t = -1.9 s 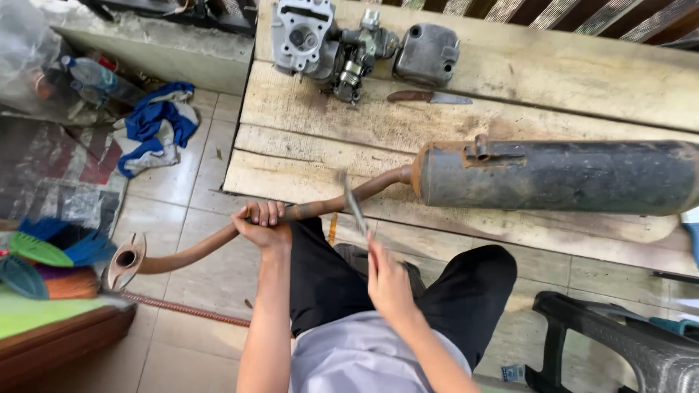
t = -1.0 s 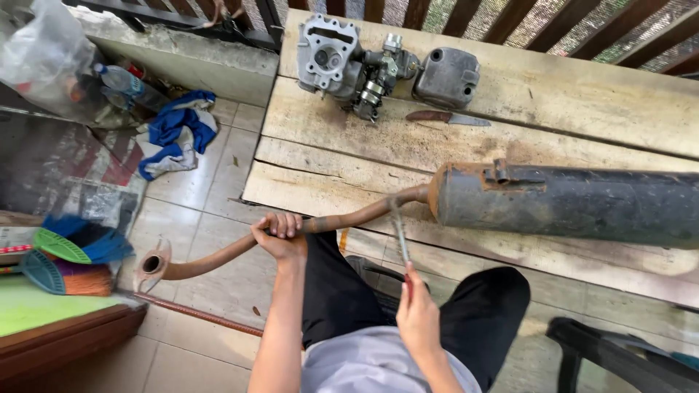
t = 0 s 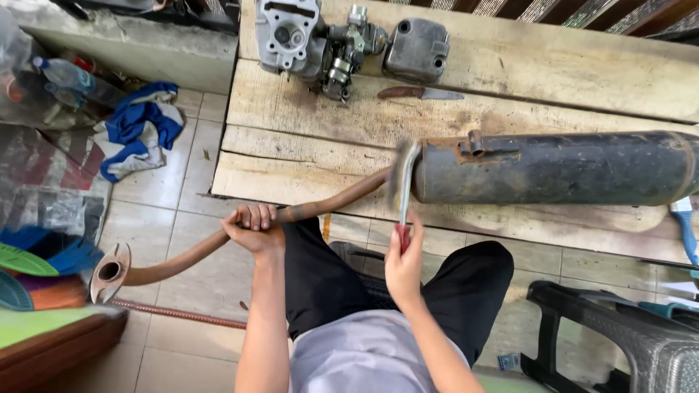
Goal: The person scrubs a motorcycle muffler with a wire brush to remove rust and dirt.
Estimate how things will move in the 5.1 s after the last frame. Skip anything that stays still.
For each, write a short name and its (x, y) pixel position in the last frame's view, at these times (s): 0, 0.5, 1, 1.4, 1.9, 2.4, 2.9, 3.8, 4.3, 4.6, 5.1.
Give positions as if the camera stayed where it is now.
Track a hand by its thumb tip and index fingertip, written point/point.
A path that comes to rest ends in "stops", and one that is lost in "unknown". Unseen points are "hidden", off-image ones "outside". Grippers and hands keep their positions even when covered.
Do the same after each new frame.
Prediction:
rusty motorcycle muffler with pipe: (467, 172) (467, 173) (469, 176) (468, 176) (465, 176) (463, 173) (474, 165) (470, 145) (466, 156) (472, 150) (461, 149)
wire brush with red handle: (404, 196) (411, 182) (412, 186) (400, 222) (395, 209) (379, 197) (418, 222) (542, 224) (503, 149) (569, 146) (553, 167)
left hand: (230, 212)/(246, 226) (229, 212)/(245, 227) (232, 212)/(246, 228) (233, 212)/(247, 227) (230, 214)/(244, 229) (231, 213)/(245, 227) (227, 163)/(241, 178) (228, 182)/(245, 195) (228, 173)/(244, 190) stops
right hand: (395, 233)/(409, 217) (398, 218)/(395, 222) (398, 220)/(395, 226) (405, 244)/(388, 251) (402, 215)/(384, 244) (388, 212)/(376, 242) (429, 243)/(420, 266) (549, 254)/(543, 258) (521, 157)/(551, 156) (585, 155)/(618, 156) (564, 173)/(592, 167)

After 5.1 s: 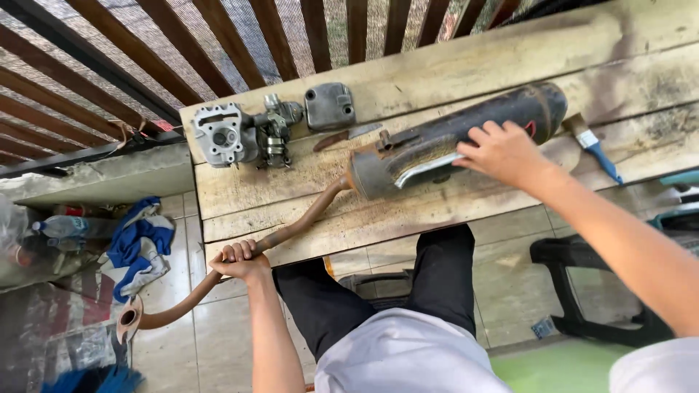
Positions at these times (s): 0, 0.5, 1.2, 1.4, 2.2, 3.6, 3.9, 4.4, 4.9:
wire brush with red handle: (448, 159) (448, 153) (467, 148) (438, 154) (479, 142) (378, 170) (421, 184) (423, 171) (352, 143)
right hand: (458, 161)/(472, 149) (461, 161)/(490, 154) (469, 159)/(501, 153) (452, 159)/(487, 151) (478, 156)/(514, 150) (392, 180)/(425, 173) (430, 202)/(453, 204) (447, 200)/(434, 182) (381, 148)/(380, 144)

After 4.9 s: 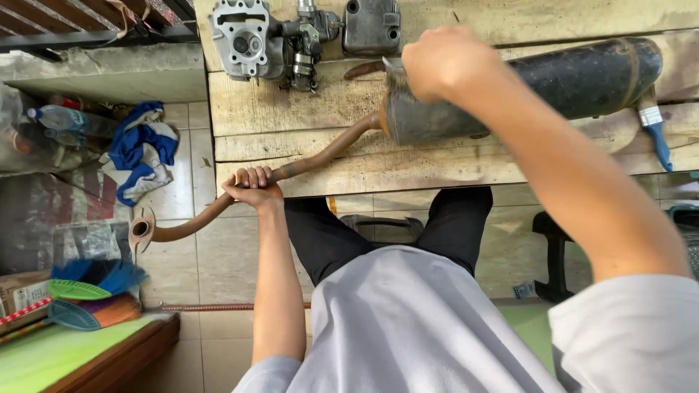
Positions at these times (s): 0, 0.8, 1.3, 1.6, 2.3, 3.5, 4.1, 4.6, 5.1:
wire brush with red handle: (400, 70) (389, 92) (391, 68) (400, 75) (403, 65) (387, 68) (357, 145) (328, 175) (344, 161)
left hand: (228, 174)/(245, 185) (227, 174)/(246, 184) (227, 174)/(245, 184) (229, 175)/(246, 186) (229, 173)/(247, 183) (234, 173)/(251, 183) (235, 177)/(251, 187) (234, 179)/(245, 179) (282, 269)/(278, 263)
right hand: (432, 81)/(431, 77) (405, 95)/(401, 86) (419, 78)/(408, 68) (427, 95)/(427, 87) (429, 84)/(432, 80) (400, 98)/(405, 94) (377, 150)/(369, 145) (348, 193)/(339, 176) (363, 184)/(357, 164)

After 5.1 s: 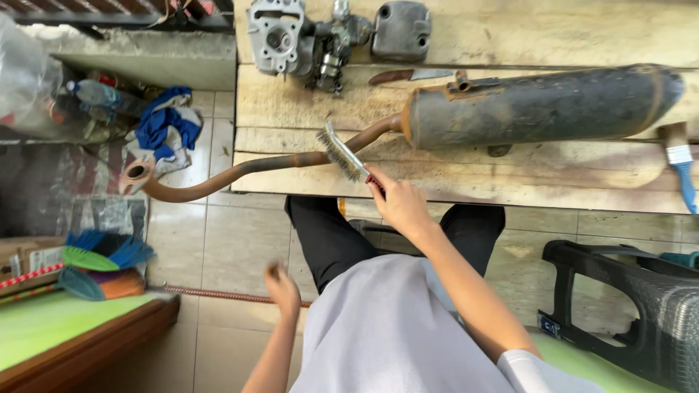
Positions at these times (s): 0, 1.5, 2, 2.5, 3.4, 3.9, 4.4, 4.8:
wire brush with red handle: (354, 160) (353, 167) (355, 163) (354, 163) (348, 151) (348, 155) (336, 164) (327, 172)
left hand: (283, 265)/(279, 259) (288, 318)/(284, 307) unknown
right hand: (371, 185)/(367, 165) (366, 184)/(361, 168) (367, 182)/(362, 167) (368, 181)/(363, 164) (366, 175)/(361, 155) (366, 185)/(360, 161) (346, 194)/(344, 174) (340, 196)/(340, 177)

